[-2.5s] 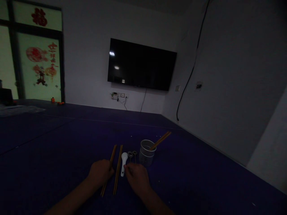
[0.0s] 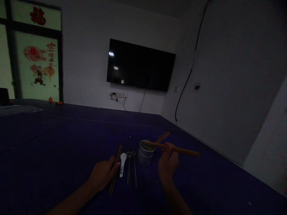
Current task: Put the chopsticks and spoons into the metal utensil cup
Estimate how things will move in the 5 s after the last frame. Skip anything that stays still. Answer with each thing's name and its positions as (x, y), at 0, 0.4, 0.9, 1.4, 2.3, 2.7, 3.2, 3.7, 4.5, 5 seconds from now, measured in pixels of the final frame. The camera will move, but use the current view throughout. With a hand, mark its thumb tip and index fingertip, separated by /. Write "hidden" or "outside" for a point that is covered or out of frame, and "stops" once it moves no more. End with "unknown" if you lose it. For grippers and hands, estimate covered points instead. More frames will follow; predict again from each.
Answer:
pair of wooden chopsticks: (170, 148) (162, 144) (158, 143) stops
pair of wooden chopsticks: (116, 170) (116, 170) (116, 170) (116, 170) (116, 169) (116, 169) (112, 167) (112, 166) (113, 160) (135, 160)
left hand: (119, 163)/(115, 167) (119, 163)/(115, 168) (119, 163)/(116, 168) (119, 163)/(115, 168) (118, 172)/(113, 178) (117, 171)/(113, 179) (114, 171)/(110, 176) (112, 172)/(109, 176) (112, 165)/(111, 171) (122, 174)/(120, 178)
right hand: (169, 146)/(163, 145) (160, 143)/(155, 146) (156, 143)/(155, 147) (155, 145)/(152, 149) (138, 158)/(137, 162) (124, 167)/(125, 176) (123, 168)/(124, 177) (122, 169)/(123, 178) (123, 168)/(124, 177) (129, 161)/(125, 168)

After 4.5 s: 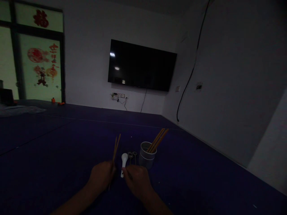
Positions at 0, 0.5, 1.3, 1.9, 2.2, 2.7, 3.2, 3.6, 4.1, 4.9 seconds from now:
pair of wooden chopsticks: (113, 161) (136, 160) (165, 144) (159, 144) (159, 145) (158, 145) (156, 143) (156, 143) hidden hidden
left hand: (113, 165)/(112, 171) (123, 174)/(121, 178) (121, 168)/(119, 171) (121, 167)/(119, 170) (121, 168)/(119, 171) (121, 167)/(119, 170) (121, 167)/(119, 171) (121, 167)/(119, 171) (121, 169)/(118, 174) (118, 168)/(116, 173)
right hand: (124, 168)/(125, 177) (130, 161)/(126, 168) (160, 144)/(155, 149) (155, 146)/(153, 150) (155, 145)/(155, 148) (159, 149)/(160, 148) (159, 153)/(155, 148) (159, 152)/(155, 149) (141, 157)/(137, 158) (124, 174)/(123, 173)

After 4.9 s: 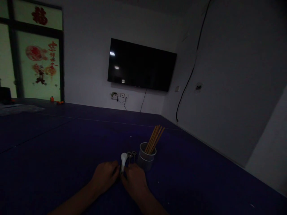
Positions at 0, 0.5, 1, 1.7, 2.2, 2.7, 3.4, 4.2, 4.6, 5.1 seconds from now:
white ceramic soup spoon: (123, 163) (122, 162) (115, 160) (115, 160) (113, 159) (115, 157) (124, 158) (152, 151) (153, 150) (150, 151)
left hand: (117, 167)/(116, 173) (116, 168)/(122, 166) (114, 170)/(122, 171) (115, 170)/(120, 172) (114, 169)/(118, 173) (115, 163)/(119, 164) (117, 169)/(121, 170) (121, 168)/(122, 169) stops
right hand: (123, 174)/(122, 173) (122, 175)/(121, 174) (121, 176)/(120, 177) (122, 176)/(121, 177) (122, 176)/(121, 179) (125, 167)/(120, 165) (130, 167)/(123, 162) (155, 147)/(152, 152) (154, 149)/(154, 144) (147, 149)/(156, 142)

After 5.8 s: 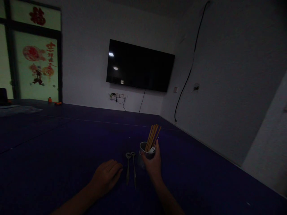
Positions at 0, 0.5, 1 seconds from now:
right hand: (143, 152)/(157, 140) (142, 151)/(157, 141) (133, 160)/(129, 158)

